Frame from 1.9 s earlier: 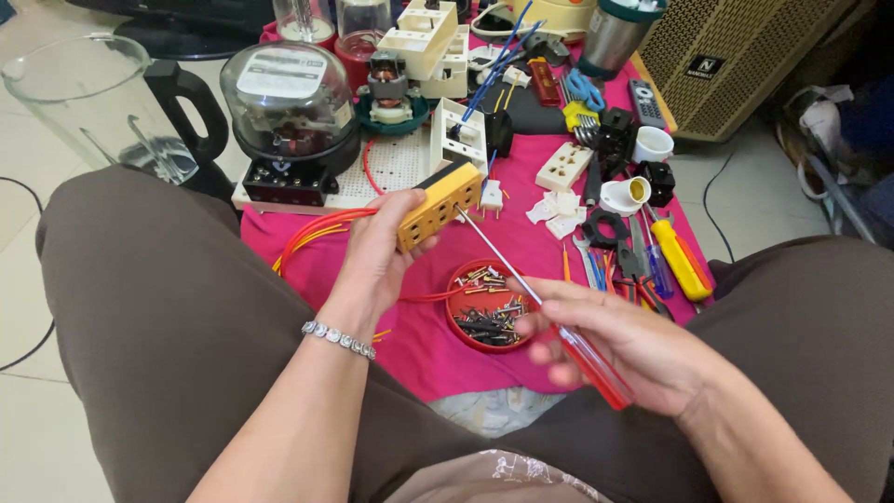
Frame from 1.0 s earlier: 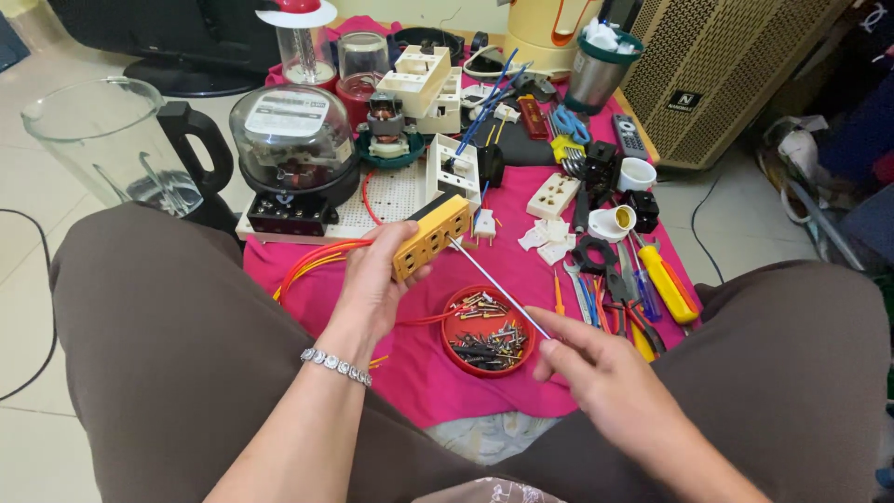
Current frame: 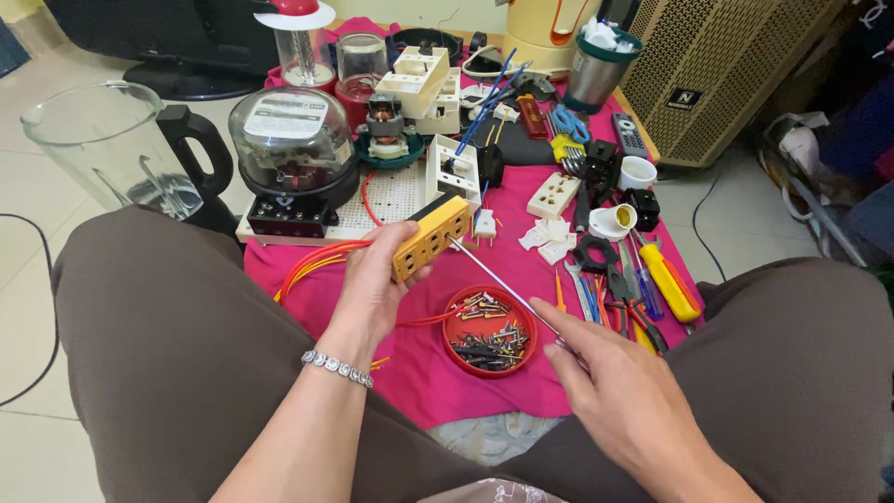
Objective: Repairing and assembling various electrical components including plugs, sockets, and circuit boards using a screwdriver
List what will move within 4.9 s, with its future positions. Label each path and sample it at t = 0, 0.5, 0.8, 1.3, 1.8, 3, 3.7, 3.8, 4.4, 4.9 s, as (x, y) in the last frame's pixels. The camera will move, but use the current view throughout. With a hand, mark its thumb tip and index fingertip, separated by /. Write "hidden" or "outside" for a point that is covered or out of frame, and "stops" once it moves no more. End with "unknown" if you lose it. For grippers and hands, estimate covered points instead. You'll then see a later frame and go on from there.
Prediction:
right hand: (553, 354)/(535, 300) (544, 349)/(528, 306) (539, 344)/(519, 348) (554, 335)/(535, 322) (543, 357)/(525, 322) (562, 333)/(541, 314) (536, 354)/(527, 312) (537, 341)/(530, 325) (554, 334)/(535, 338) (534, 332)/(531, 314)

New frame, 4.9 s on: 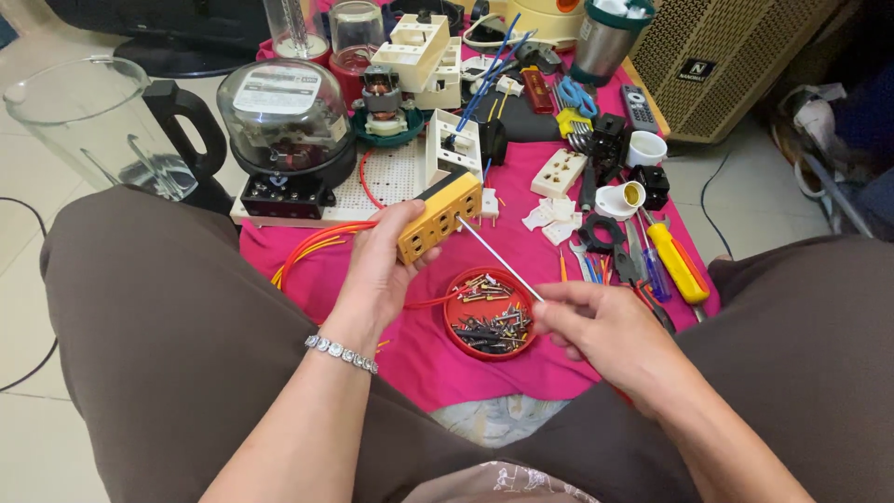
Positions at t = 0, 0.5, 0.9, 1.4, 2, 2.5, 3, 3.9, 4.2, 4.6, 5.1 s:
long red-handled screwdriver: (541, 300) (543, 298) (547, 312) (543, 299) (540, 289) (516, 251) (519, 252) (559, 259) (537, 265) (544, 261) (533, 255)
yellow socket cover: (441, 219) (443, 219) (447, 222) (446, 219) (438, 214) (474, 213) (479, 220) (438, 218) (441, 218) (438, 218) (470, 226)
black socket base: (437, 187) (440, 188) (443, 190) (442, 188) (431, 180) (464, 198) (471, 204) (427, 193) (430, 190) (430, 190) (464, 204)
small metal screw: hidden hidden hidden hidden hidden hidden hidden (520, 268) (506, 279) hidden hidden
left hand: (427, 202)/(419, 207) (428, 203)/(422, 206) (430, 205)/(423, 207) (430, 207)/(423, 206) (416, 195)/(419, 206) (460, 217)/(450, 206) (470, 222)/(458, 213) (422, 208)/(418, 214) (423, 208)/(420, 214) (422, 207)/(419, 214) (453, 216)/(448, 215)
right hand: (538, 316)/(534, 297) (539, 307)/(537, 296) (536, 306)/(529, 299) (536, 303)/(531, 285) (530, 278)/(517, 283) (477, 221)/(483, 227) (481, 232)/(493, 234) (535, 268)/(537, 269) (519, 279)/(523, 284) (521, 278)/(526, 279) (487, 216)/(507, 222)

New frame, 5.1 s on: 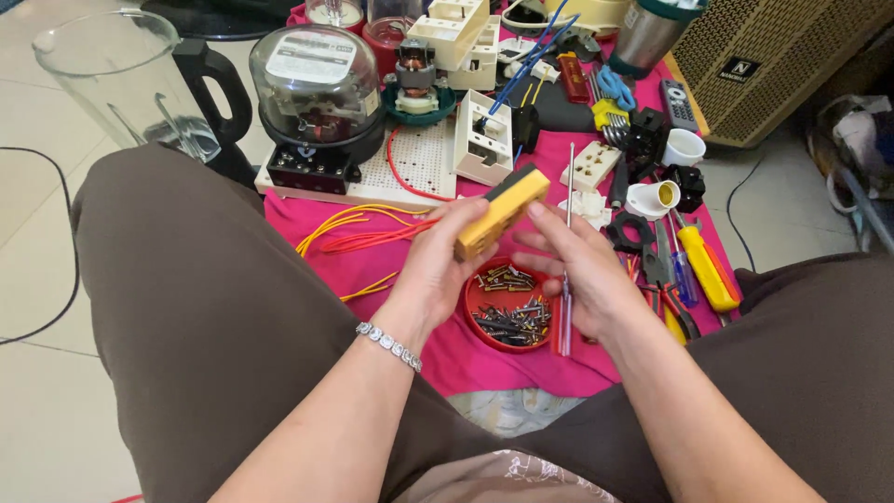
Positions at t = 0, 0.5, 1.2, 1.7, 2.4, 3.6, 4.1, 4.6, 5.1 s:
long red-handled screwdriver: (567, 249) (561, 249) (641, 243) (610, 185) (586, 210) (532, 294) (543, 304) stops
yellow socket cover: (506, 214) (506, 224) (603, 183) (588, 155) (552, 147) stops
black socket base: (500, 190) (502, 200) (458, 194) (457, 188) (461, 187) (470, 196) (473, 198) (481, 201) (478, 204)
left hand: (489, 202)/(481, 200) (487, 206)/(480, 206) (435, 179)/(449, 193) (432, 176)/(449, 192) (399, 172)/(455, 193) (418, 172)/(446, 183) (434, 172)/(442, 177) (455, 188)/(456, 196) (453, 190)/(453, 198)
right hand: (526, 204)/(540, 212) (516, 209)/(529, 210) (630, 184)/(618, 207) (582, 151)/(589, 171) (574, 221)/(567, 204) (531, 324)/(521, 272) (549, 313)/(524, 277) (546, 329)/(523, 289) (561, 320)/(540, 303)

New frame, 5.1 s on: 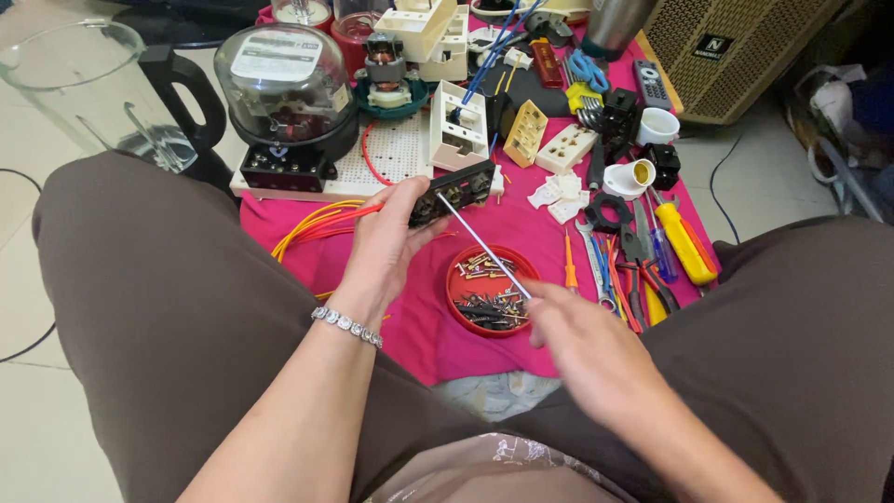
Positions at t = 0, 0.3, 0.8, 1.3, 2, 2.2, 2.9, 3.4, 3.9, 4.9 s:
long red-handled screwdriver: (521, 288) (524, 285) (522, 280) (525, 283) (535, 261) (519, 277) (520, 285) (512, 287) (515, 284) (518, 256)
black socket base: (451, 193) (451, 193) (450, 196) (450, 196) (432, 184) (435, 186) (442, 185) (441, 183) stops
left hand: (424, 180)/(426, 188) (423, 179)/(425, 188) (423, 182)/(424, 187) (424, 182)/(423, 189) (391, 173)/(404, 176) (395, 174)/(406, 178) (407, 176)/(409, 181) (408, 173)/(404, 183) stops
right hand: (538, 302)/(519, 287) (518, 323)/(518, 277) (521, 304)/(503, 262) (533, 300)/(505, 255) (554, 282)/(529, 240) (528, 290)/(502, 255) (525, 297)/(499, 265) (510, 285)/(485, 293) (524, 288)/(489, 276) (533, 298)/(521, 257)

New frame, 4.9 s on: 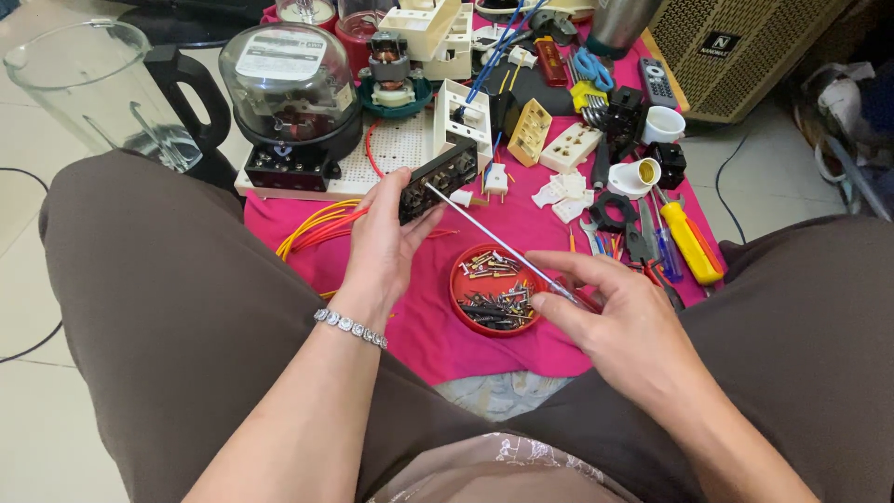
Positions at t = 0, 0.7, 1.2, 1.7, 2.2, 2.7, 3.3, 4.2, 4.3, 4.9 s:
long red-handled screwdriver: (521, 258) (520, 263) (519, 272) (519, 270) (518, 272) (512, 291) (520, 284) (523, 274) (520, 269) (519, 267)
black socket base: (439, 182) (439, 182) (417, 170) (417, 170) (425, 171) (434, 172) (430, 175) stops
left hand: (405, 172)/(402, 181) (406, 172)/(405, 178) (368, 165)/(403, 164) (371, 165)/(399, 164) (382, 163)/(395, 165) (390, 164)/(401, 166) (388, 168)/(398, 170) (384, 166)/(397, 172) stops
right hand: (536, 302)/(525, 260) (536, 298)/(524, 267) (537, 294)/(515, 266) (537, 292)/(512, 265) (533, 297)/(515, 271) (522, 287)/(509, 293) (528, 292)/(515, 274) (532, 284)/(515, 271) (525, 298)/(513, 261) (530, 288)/(509, 257)

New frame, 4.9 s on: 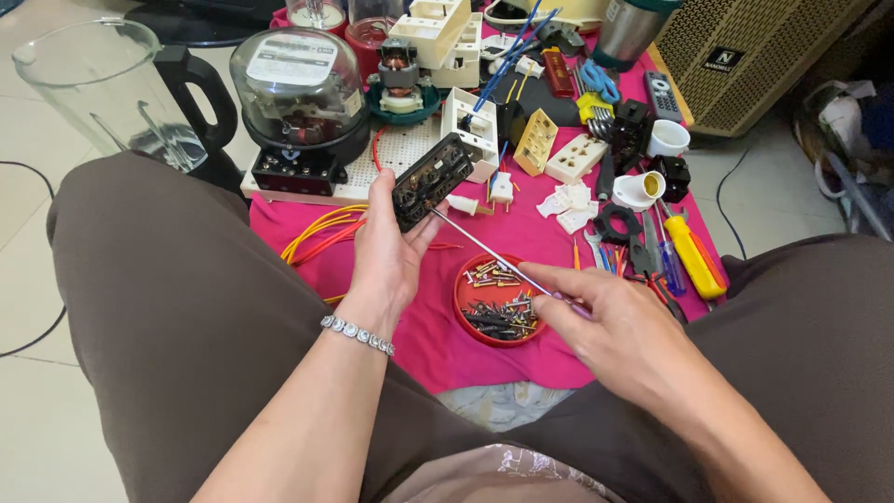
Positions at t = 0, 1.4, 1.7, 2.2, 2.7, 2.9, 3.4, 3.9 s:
long red-handled screwdriver: (528, 281) (531, 208) stops
black socket base: (433, 183) (450, 191) (456, 194) (457, 195) (461, 196) (465, 196) (464, 201) (458, 194)
small orange tester screwdriver: (577, 256) (582, 287) (544, 268) (517, 275) (514, 272) (514, 273) (507, 257) (499, 244)
left hand: (390, 174)/(402, 177) (385, 167)/(435, 188) (399, 169)/(442, 188) (396, 171)/(444, 186) (409, 173)/(435, 185) (418, 168)/(443, 185) (411, 172)/(440, 193) (401, 176)/(428, 180)
right hand: (537, 301)/(516, 269) (576, 260)/(581, 249) (521, 235)/(508, 213) (483, 248)/(482, 227) (485, 252)/(480, 233) (487, 253)/(484, 232) (483, 252)/(480, 228) (482, 243)/(473, 218)

